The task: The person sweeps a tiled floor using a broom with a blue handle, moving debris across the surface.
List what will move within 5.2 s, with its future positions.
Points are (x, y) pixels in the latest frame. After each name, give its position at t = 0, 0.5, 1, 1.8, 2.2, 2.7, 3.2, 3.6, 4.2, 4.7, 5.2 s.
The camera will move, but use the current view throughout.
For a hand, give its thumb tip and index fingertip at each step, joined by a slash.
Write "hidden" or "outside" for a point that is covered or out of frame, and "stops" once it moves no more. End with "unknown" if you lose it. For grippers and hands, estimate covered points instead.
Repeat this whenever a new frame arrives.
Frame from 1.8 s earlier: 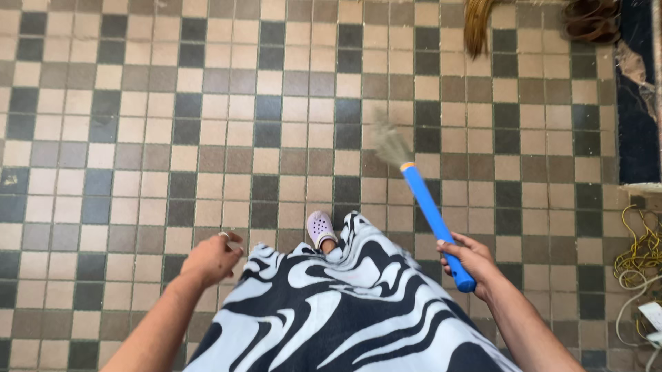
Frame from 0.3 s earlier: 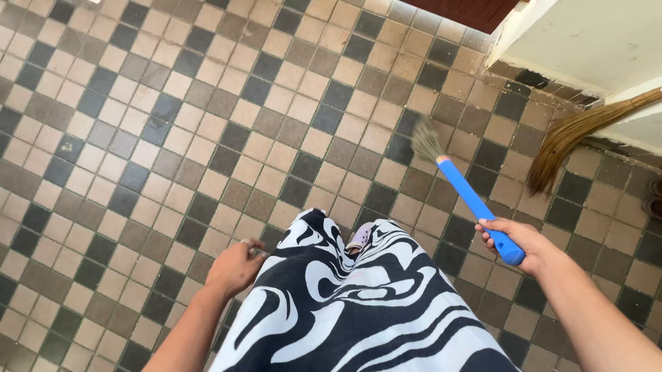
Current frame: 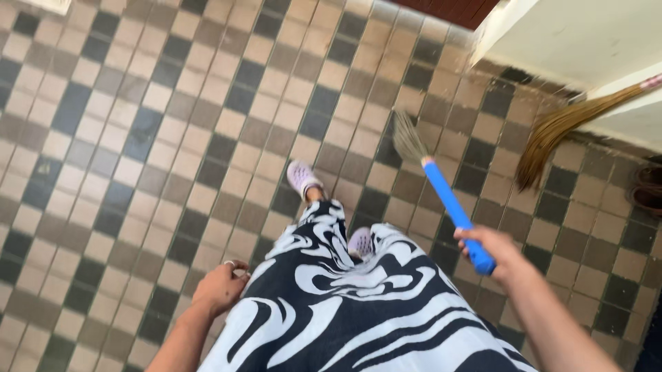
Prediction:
grass broom with blue handle: (442, 189) (496, 235) (388, 108) outside outside outside outside outside outside outside outside
left hand: (248, 275)/(245, 267) (224, 137)/(226, 135) (163, 142)/(165, 142) (169, 38)/(170, 47) (174, 64)/(176, 72) (151, 25)/(156, 36) (106, 71)/(112, 85) (32, 38)/(39, 49) (67, 108)/(79, 122) outside/(1, 68) outside
right hand: (461, 233)/(460, 234) (491, 235)/(490, 243) (401, 123)/(404, 129) outside/(358, 6) outside outside outside outside outside outside outside

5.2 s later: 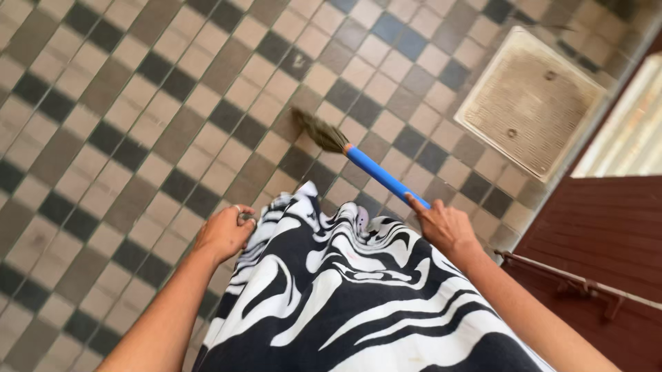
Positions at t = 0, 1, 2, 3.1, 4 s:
grass broom with blue handle: (368, 165) (392, 91) outside outside outside
left hand: (251, 225)/(250, 218) (165, 134)/(168, 131) (78, 117)/(86, 122) (29, 56)/(39, 70) outside
right hand: (422, 218)/(411, 195) (397, 119)/(409, 120) (328, 1)/(339, 11) outside outside

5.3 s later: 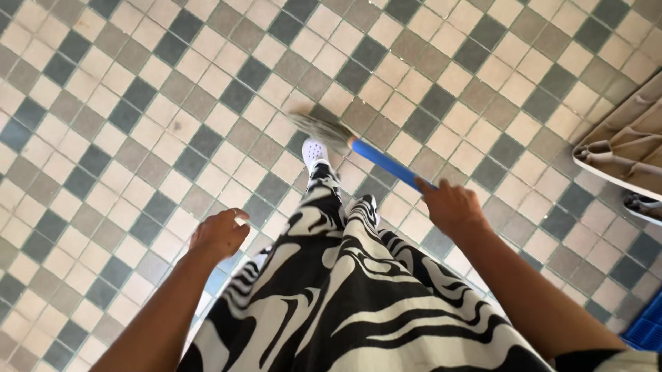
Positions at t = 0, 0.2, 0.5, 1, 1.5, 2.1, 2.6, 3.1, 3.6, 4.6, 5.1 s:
grass broom with blue handle: (372, 155) (411, 167) (488, 196) (479, 135) outside outside outside outside outside outside outside
left hand: (245, 232)/(244, 221) (245, 212)/(243, 204) (261, 161)/(260, 155) (230, 88)/(231, 86) (207, 97)/(208, 98) outside/(201, 6) outside outside outside outside outside
right hand: (425, 202)/(418, 181) (449, 213)/(451, 199) (500, 234)/(499, 247) (474, 165)/(482, 178) (360, 17)/outside outside outside outside outside outside outside

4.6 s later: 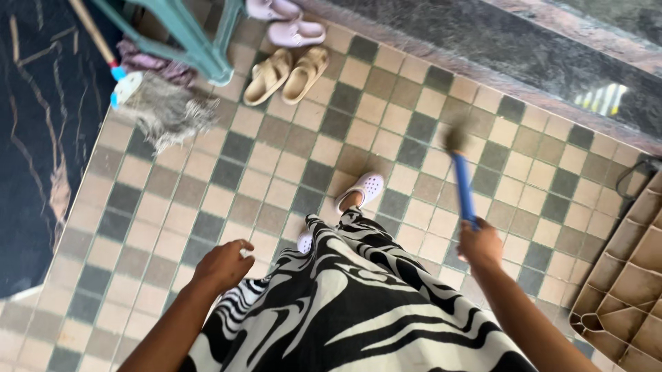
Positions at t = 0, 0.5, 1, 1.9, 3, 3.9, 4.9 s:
grass broom with blue handle: (461, 178) (400, 99) (531, 177) (445, 23) (603, 323) (574, 359) outside
left hand: (251, 259)/(249, 248) (313, 142)/(308, 135) (305, 83)/(302, 80) outside (570, 108)/(562, 109) outside outside
right hand: (465, 222)/(474, 217) (451, 146)/(449, 132) (536, 211)/(528, 223) (447, 106)/(451, 85) (565, 324)/(563, 338) outside outside

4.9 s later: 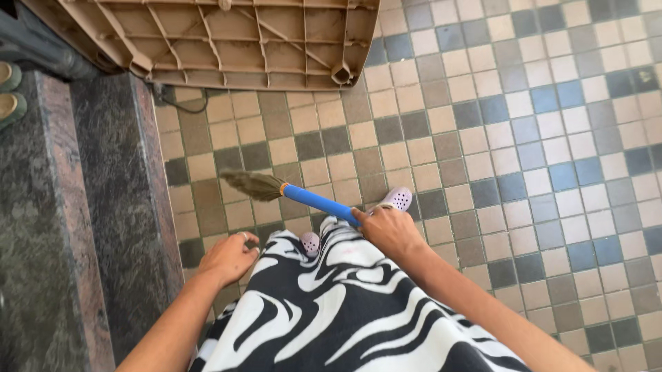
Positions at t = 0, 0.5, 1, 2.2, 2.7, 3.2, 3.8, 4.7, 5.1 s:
grass broom with blue handle: (303, 196) (511, 147) (622, 88) outside outside outside outside outside outside
left hand: (255, 253)/(253, 241) (332, 183)/(326, 176) (370, 148)/(363, 142) outside outside outside outside outside outside
right hand: (363, 229)/(355, 209) (556, 181)/(558, 182) (613, 126)/(612, 132) outside outside outside outside outside outside

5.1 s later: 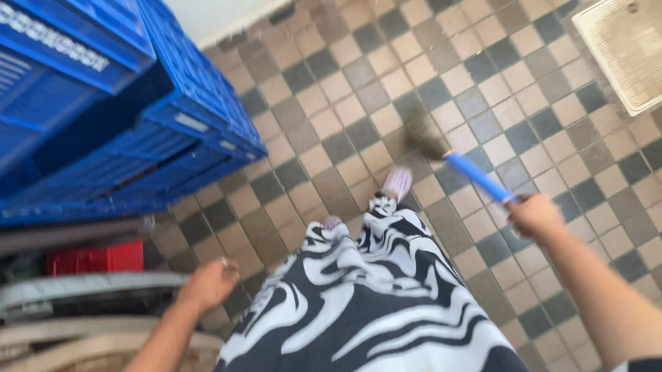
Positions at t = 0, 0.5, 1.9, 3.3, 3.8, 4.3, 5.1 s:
grass broom with blue handle: (464, 168) (510, 52) outside outside outside outside (506, 9)
left hand: (236, 275)/(234, 264) (331, 167)/(323, 162) outside outside outside outside outside
right hand: (506, 201)/(511, 207) (529, 98)/(541, 91) outside outside outside outside outside

